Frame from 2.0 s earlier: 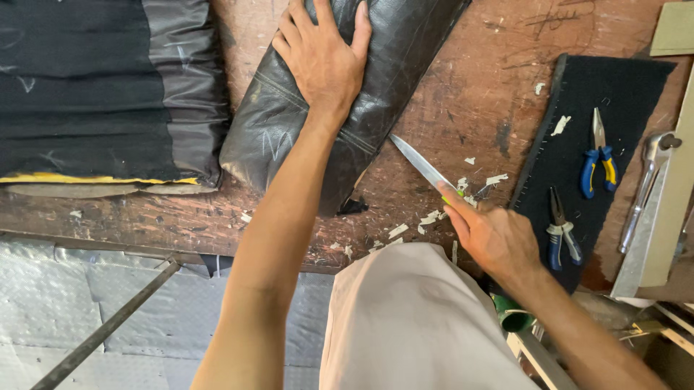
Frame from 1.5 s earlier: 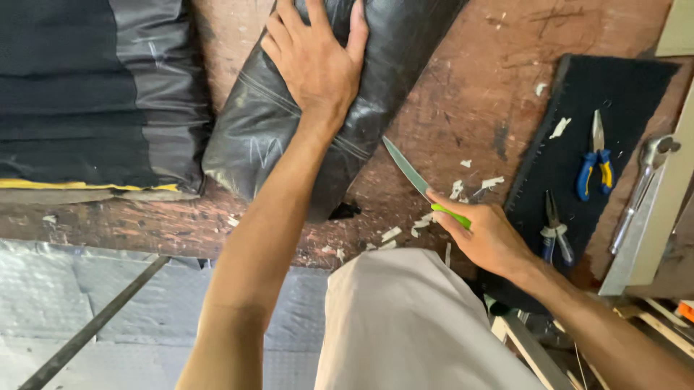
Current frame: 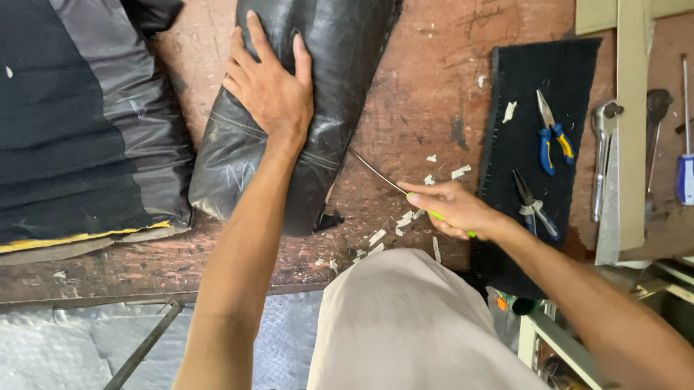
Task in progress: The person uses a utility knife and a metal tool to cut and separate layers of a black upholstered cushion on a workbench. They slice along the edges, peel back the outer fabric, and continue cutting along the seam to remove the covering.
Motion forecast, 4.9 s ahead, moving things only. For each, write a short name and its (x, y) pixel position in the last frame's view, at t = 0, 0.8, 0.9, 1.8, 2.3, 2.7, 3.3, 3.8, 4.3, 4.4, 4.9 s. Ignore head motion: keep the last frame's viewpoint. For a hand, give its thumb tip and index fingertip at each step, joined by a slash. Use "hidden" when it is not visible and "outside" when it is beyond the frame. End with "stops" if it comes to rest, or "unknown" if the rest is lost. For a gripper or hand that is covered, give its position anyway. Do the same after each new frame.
green-handled knife: (410, 195) (394, 207) (395, 202) (438, 198) (483, 212) (521, 161) (495, 118) (493, 123) (480, 130) (475, 136) (460, 146)
black leather cushion: (304, 76) (305, 69) (305, 69) (306, 38) (301, 53) (303, 62) (304, 62) (300, 69) (322, 59) (318, 64) (308, 82)
left hand: (297, 39)/(247, 14) (294, 39)/(245, 15) (294, 39)/(245, 14) (278, 22)/outside (263, 100)/(215, 71) (268, 114)/(219, 90) (328, 191)/(269, 152) (326, 196)/(257, 153) outside outside outside
right hand: (414, 201)/(401, 182) (399, 210)/(387, 191) (400, 210)/(389, 192) (436, 228)/(440, 198) (468, 242)/(494, 212) (504, 197)/(537, 164) (484, 159)/(502, 123) (482, 167)/(499, 130) (476, 174)/(487, 141) (472, 177)/(483, 146) (463, 185)/(469, 160)

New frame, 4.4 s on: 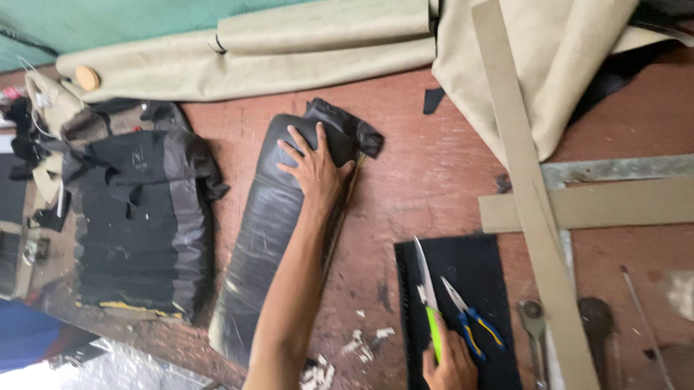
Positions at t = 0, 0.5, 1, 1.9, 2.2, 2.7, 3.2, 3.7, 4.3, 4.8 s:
green-handled knife: (430, 302) (431, 306) (429, 309) (423, 307) (425, 301) (426, 288) (439, 272) stops
black leather cushion: (287, 236) (283, 245) (291, 248) (286, 244) (282, 247) stops
dark-handled thin screwdriver: outside outside outside outside outside outside outside outside (505, 389) (392, 388)
left hand: (352, 168)/(318, 128) (340, 176)/(323, 161) (343, 186)/(365, 141) (354, 182)/(358, 159) (359, 162)/(359, 154) (360, 213)/(359, 201) (373, 345)/(373, 332) (385, 361)/(389, 348) outside outside/(427, 382)
right hand: (434, 341)/(439, 313) (438, 346)/(440, 322) (431, 340)/(435, 319) (429, 341)/(431, 320) (429, 345)/(431, 313) (425, 329)/(434, 296) (474, 328)/(487, 304) outside/(625, 384) outside outside/(509, 376)

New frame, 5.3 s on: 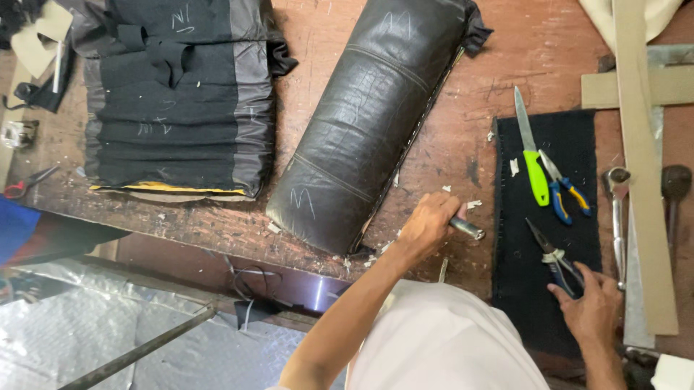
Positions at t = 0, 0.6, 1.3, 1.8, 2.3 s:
dark-handled thin screwdriver: (445, 218) (441, 208) (452, 206) (442, 205) (427, 208)
dark blue pliers with taped handles: (554, 258) (571, 249) (532, 243) (624, 263) (496, 244)
left hand: (461, 218)/(458, 214) (463, 201)/(453, 205) (462, 207)/(464, 201) (459, 216)/(458, 204) (448, 220)/(450, 212)
right hand: (551, 288)/(580, 266) (563, 278)/(591, 263) (505, 263)/(549, 226) (544, 264)/(606, 245) (488, 264)/(522, 253)

